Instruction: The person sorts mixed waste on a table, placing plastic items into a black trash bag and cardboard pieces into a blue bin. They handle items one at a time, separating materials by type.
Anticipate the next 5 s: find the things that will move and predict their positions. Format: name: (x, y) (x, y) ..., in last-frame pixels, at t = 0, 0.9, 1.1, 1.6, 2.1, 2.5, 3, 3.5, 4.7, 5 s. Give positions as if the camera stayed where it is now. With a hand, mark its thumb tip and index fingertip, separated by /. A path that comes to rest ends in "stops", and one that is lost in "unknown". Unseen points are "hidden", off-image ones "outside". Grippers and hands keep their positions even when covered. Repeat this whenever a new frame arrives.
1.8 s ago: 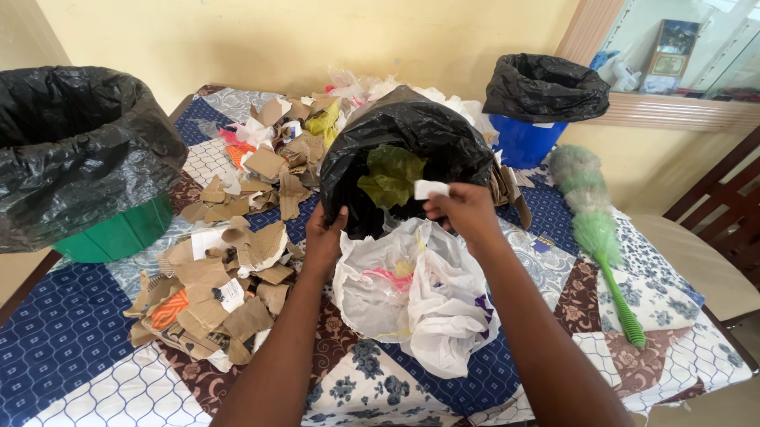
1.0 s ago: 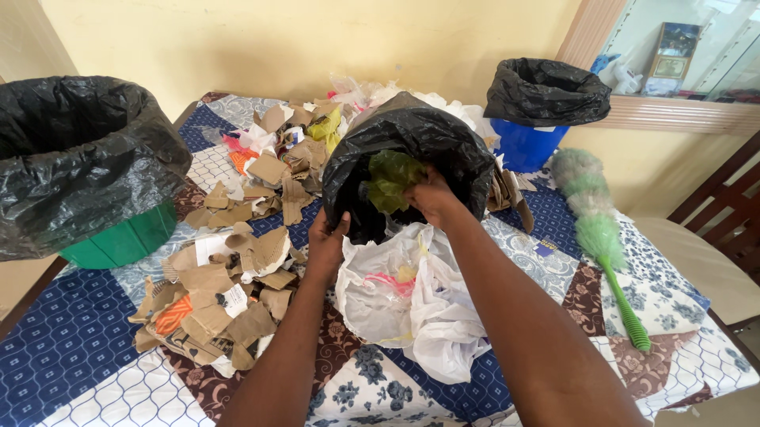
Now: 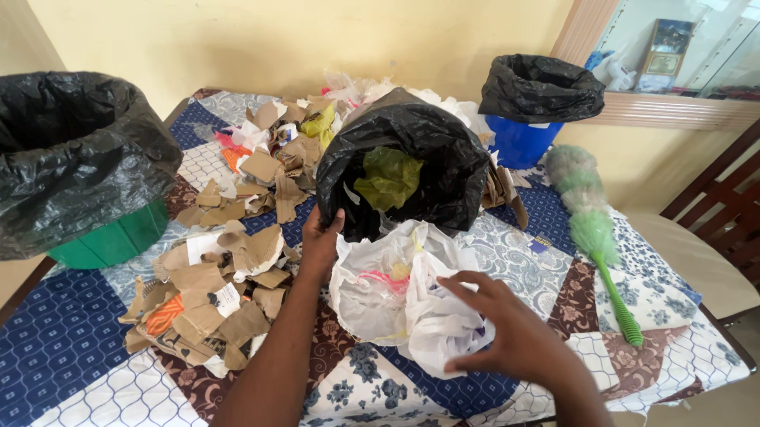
white plastic bag with purple print: (442, 318) (521, 281) (515, 278) (510, 271) (538, 291) (532, 293) (525, 272) (408, 196) (383, 169) (384, 171)
right hand: (442, 371)/(435, 276) (544, 292)/(560, 269) (559, 293)/(555, 274) (505, 284)/(526, 265) (559, 299)/(558, 293) (534, 303)/(546, 297) (529, 279)/(534, 263) (430, 203)/(423, 189) (388, 199)/(395, 171) (383, 212)/(387, 191)

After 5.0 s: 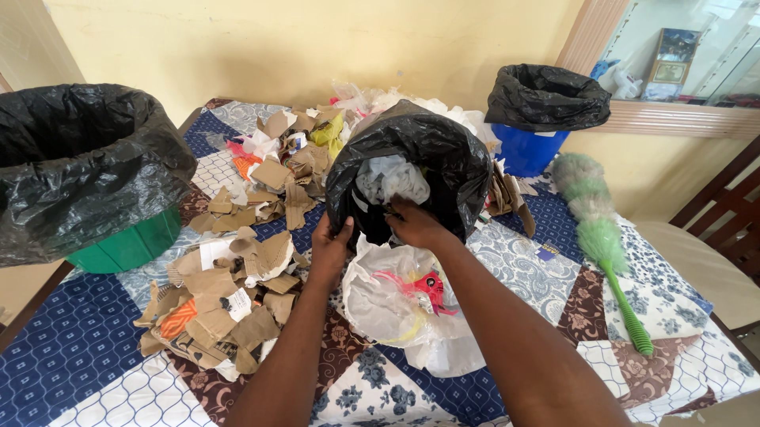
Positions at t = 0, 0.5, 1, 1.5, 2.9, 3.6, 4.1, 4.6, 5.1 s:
pink and yellow plastic wrapper: (424, 288) (424, 288) (421, 292) (417, 297) (422, 189) (384, 183) (377, 185) (373, 196) (375, 198)
right hand: (389, 219)/(394, 199) (400, 216)/(392, 209) (420, 312)/(415, 270) (431, 306)/(424, 295) (436, 203)/(433, 197) (404, 191)/(397, 179) (367, 218)/(372, 204) (386, 198)/(396, 198) (372, 225)/(371, 207)

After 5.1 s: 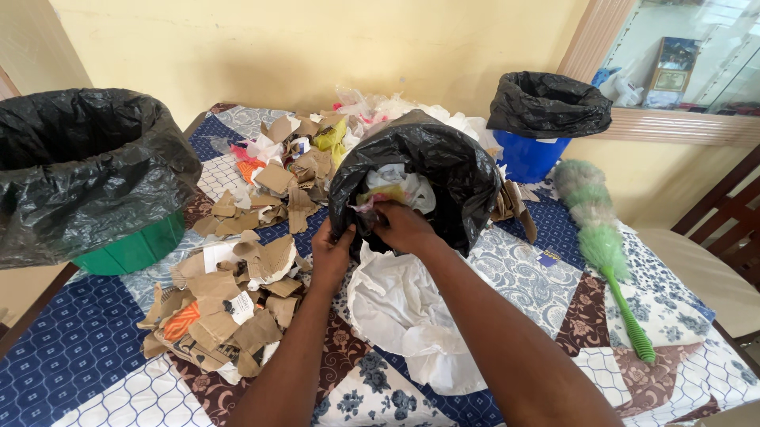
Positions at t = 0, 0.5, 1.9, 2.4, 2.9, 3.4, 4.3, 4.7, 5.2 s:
large white plastic bag: (413, 318) (413, 318) (479, 305) (508, 319) (492, 325) (482, 314) (536, 325) (496, 336) (505, 334)
right hand: (374, 229)/(373, 211) (392, 217)/(383, 201) (491, 318)/(474, 275) (539, 330)/(528, 297) (461, 367)/(478, 331) (484, 336)/(489, 328) (573, 305)/(569, 291) (497, 340)/(497, 329) (502, 363)/(491, 331)

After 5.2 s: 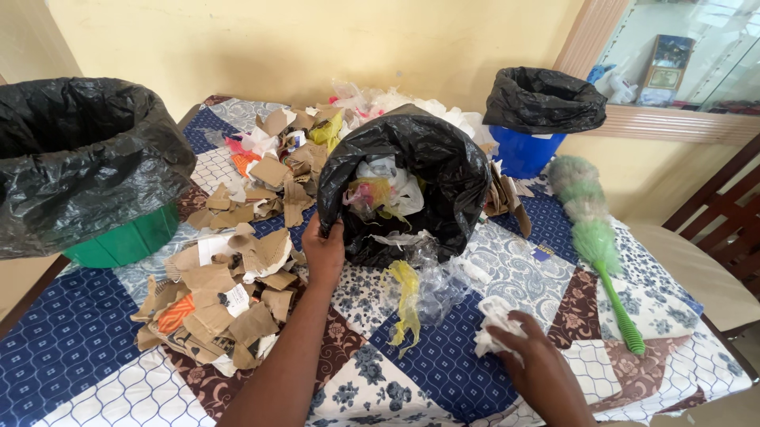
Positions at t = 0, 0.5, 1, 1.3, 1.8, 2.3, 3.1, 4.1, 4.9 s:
large white plastic bag: (499, 327) (489, 263) (392, 196) (391, 192) (396, 194) (386, 189) stops
small clear plastic scrap: (411, 244) (411, 244) (411, 244) (411, 244) (411, 244) (411, 244) (390, 250) (419, 241) (400, 194)
right hand: (496, 356)/(485, 325) (486, 286)/(502, 259) (408, 212)/(403, 193) (400, 218)/(396, 200) (386, 220)/(399, 198) (390, 212)/(396, 195) (396, 275)/(396, 247) (424, 254)/(424, 250) (393, 229)/(400, 203)

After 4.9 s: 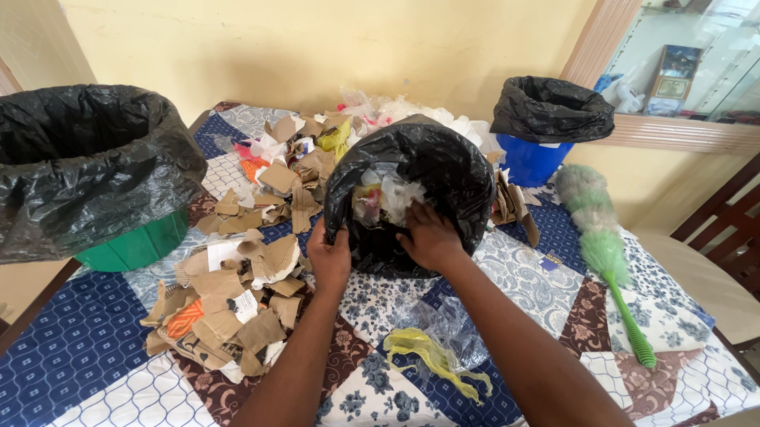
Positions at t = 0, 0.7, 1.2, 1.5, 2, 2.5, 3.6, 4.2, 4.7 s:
small clear plastic scrap: (411, 202) (407, 203) (418, 211) (409, 211) (390, 239) (388, 242) (395, 240) stops
yellow plastic strip: (432, 356) (432, 356) (432, 356) (432, 356) (432, 356) (432, 356) (432, 356) (374, 336) (444, 269)
clear plastic sheet: (449, 332) (449, 332) (449, 332) (449, 332) (449, 332) (449, 332) (449, 332) (390, 323) (432, 283)
right hand: (402, 236)/(408, 210) (403, 231)/(396, 213) (378, 255)/(387, 227) (385, 230)/(399, 236) (405, 227)/(399, 222) (382, 264)/(389, 252) (498, 347)/(511, 309) (387, 342)/(379, 319) (451, 269)/(452, 264)

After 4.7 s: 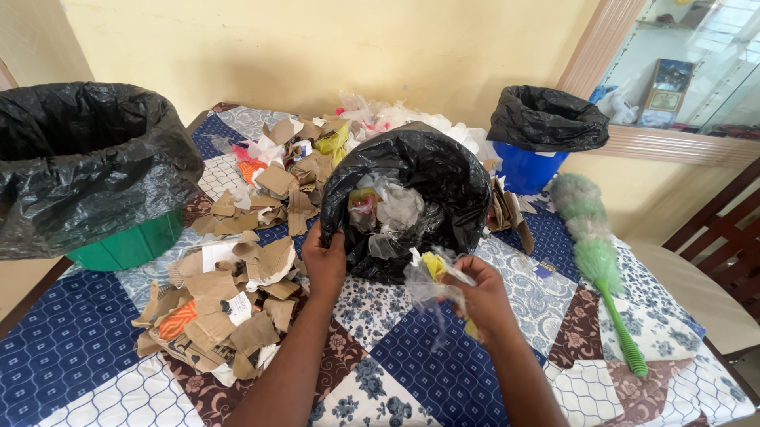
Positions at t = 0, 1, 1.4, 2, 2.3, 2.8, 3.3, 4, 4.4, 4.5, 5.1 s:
purple bin with black liner: (406, 203) (407, 202) (412, 201) (413, 203) (409, 201) (405, 189) (401, 173) (331, 123) (286, 102) (272, 100) (240, 92)
yellow plastic strip: (439, 273) (402, 185) (382, 193) (380, 194) (383, 193) (381, 187) (315, 133) stops
clear plastic sheet: (427, 286) (392, 203) (383, 203) (387, 203) (387, 202) (394, 204) (299, 111) stops
left hand: (340, 231)/(337, 215) (341, 229)/(337, 214) (344, 231)/(339, 213) (342, 227)/(338, 211) (338, 230)/(333, 213) (335, 221)/(333, 203) (321, 196)/(325, 187) (255, 142)/(245, 136) (221, 124)/(199, 122) (213, 126)/(190, 128) (202, 113)/(176, 121)
right hand: (446, 273)/(447, 268) (413, 200)/(412, 186) (379, 225)/(388, 211) (391, 231)/(393, 215) (393, 230)/(401, 196) (404, 233)/(409, 199) (459, 224)/(468, 209) (433, 295)/(441, 277) (404, 315)/(408, 297) (400, 320)/(403, 304) (390, 326)/(392, 312)

